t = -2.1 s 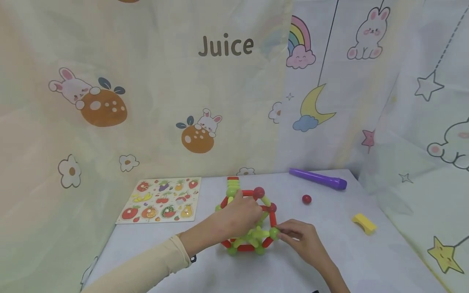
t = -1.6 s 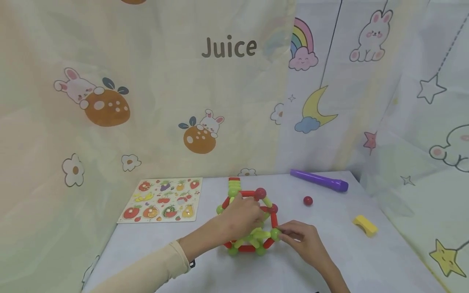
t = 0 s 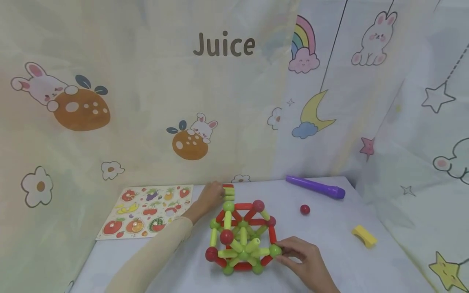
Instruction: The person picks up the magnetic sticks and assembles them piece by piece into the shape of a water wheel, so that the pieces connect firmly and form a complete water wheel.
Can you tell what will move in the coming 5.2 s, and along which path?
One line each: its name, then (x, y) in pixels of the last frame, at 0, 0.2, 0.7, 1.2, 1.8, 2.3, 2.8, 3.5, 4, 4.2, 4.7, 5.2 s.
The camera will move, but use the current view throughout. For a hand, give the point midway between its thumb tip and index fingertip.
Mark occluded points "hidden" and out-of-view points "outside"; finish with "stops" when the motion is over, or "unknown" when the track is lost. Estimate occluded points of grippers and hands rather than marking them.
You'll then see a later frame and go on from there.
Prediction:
red and green magnetic water wheel: (243, 239) (243, 237) (243, 237) (243, 237) (243, 237) (243, 237) (244, 236) (244, 236) (243, 237) (243, 237) (245, 236) (255, 231)
green magnetic stick: (229, 198) (224, 203) (189, 248) (231, 288) (238, 289) (236, 290) (236, 289) (261, 273) (264, 221) (262, 219) (264, 218) (274, 215)
left hand: (224, 199) (220, 204) (187, 252) (228, 292) (235, 292) (213, 259) (213, 257) (213, 256) (213, 256) (213, 256) (215, 256) (227, 248)
right hand: (277, 252) (277, 253) (276, 254) (277, 253) (278, 253) (265, 292) outside (264, 277) (267, 225) (266, 223) (269, 225) (281, 222)

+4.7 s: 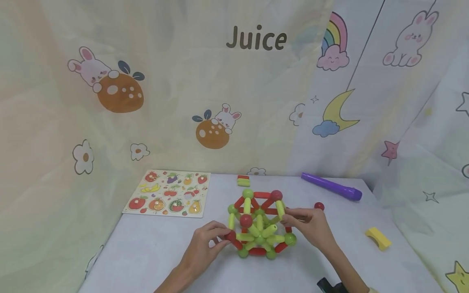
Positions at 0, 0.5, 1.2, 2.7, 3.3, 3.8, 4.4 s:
red and green magnetic water wheel: (260, 225) (270, 221) (274, 221) stops
green magnetic stick: (281, 210) (291, 208) (293, 204) stops
red magnetic ball: (319, 207) (319, 207) (319, 207) (319, 206) (320, 209) (313, 216) (297, 220)
left hand: (233, 240) (244, 234) (237, 189) (241, 204) (246, 227) stops
right hand: (285, 216) (297, 215) (307, 237) (322, 209) (322, 211) (315, 218) (303, 222)

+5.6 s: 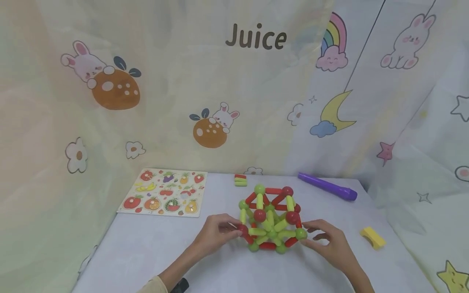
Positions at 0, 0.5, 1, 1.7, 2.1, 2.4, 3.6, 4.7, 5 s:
green magnetic stick: (240, 184) (240, 184) (241, 183) (234, 191) (240, 215) (246, 222) (251, 223) stops
left hand: (244, 231) (241, 216) (237, 183) (231, 194) (237, 218) (243, 225) (245, 220) (239, 183) (239, 185)

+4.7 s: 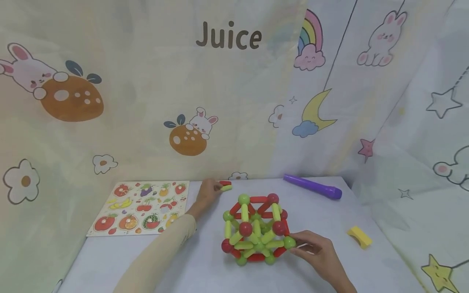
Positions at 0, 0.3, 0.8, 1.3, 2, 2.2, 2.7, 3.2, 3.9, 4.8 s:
green magnetic stick: (226, 188) (225, 192) (240, 210) (262, 224) (265, 229) (265, 229) (264, 229) (256, 228) stops
red magnetic stick: (226, 183) (226, 183) (226, 183) (226, 183) (226, 183) (226, 183) (226, 183) (225, 184) (225, 184) (198, 230)
left hand: (223, 190) (222, 192) (234, 212) (258, 225) (261, 229) (262, 230) (261, 231) (244, 205) (222, 186) (195, 237)
right hand: (292, 245) (292, 244) (291, 246) (293, 245) (292, 246) (292, 246) (292, 247) (292, 246) (291, 244) (285, 238)

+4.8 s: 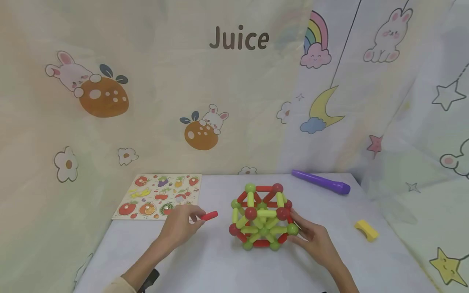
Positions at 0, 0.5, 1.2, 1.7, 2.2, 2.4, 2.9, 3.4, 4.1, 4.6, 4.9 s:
red magnetic stick: (210, 216) (248, 273) (256, 268) (254, 270) (254, 270) (254, 270) (256, 272) (292, 231) (285, 219) stops
left hand: (207, 222) (246, 277) (252, 272) (237, 224) (239, 220) stops
right hand: (291, 226) (287, 229) (283, 228) (293, 231) (277, 262) (262, 274) (256, 279) (293, 234) (286, 225) stops

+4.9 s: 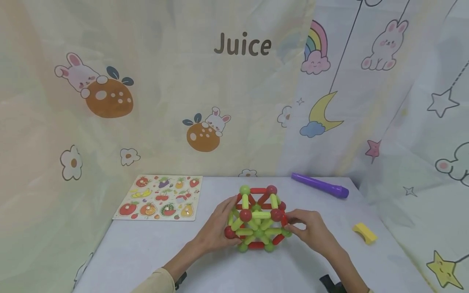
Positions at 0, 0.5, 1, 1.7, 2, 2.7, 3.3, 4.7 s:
right hand: (285, 226) (284, 225) (283, 224) (282, 222) (280, 224) (290, 231) (278, 244) (274, 240)

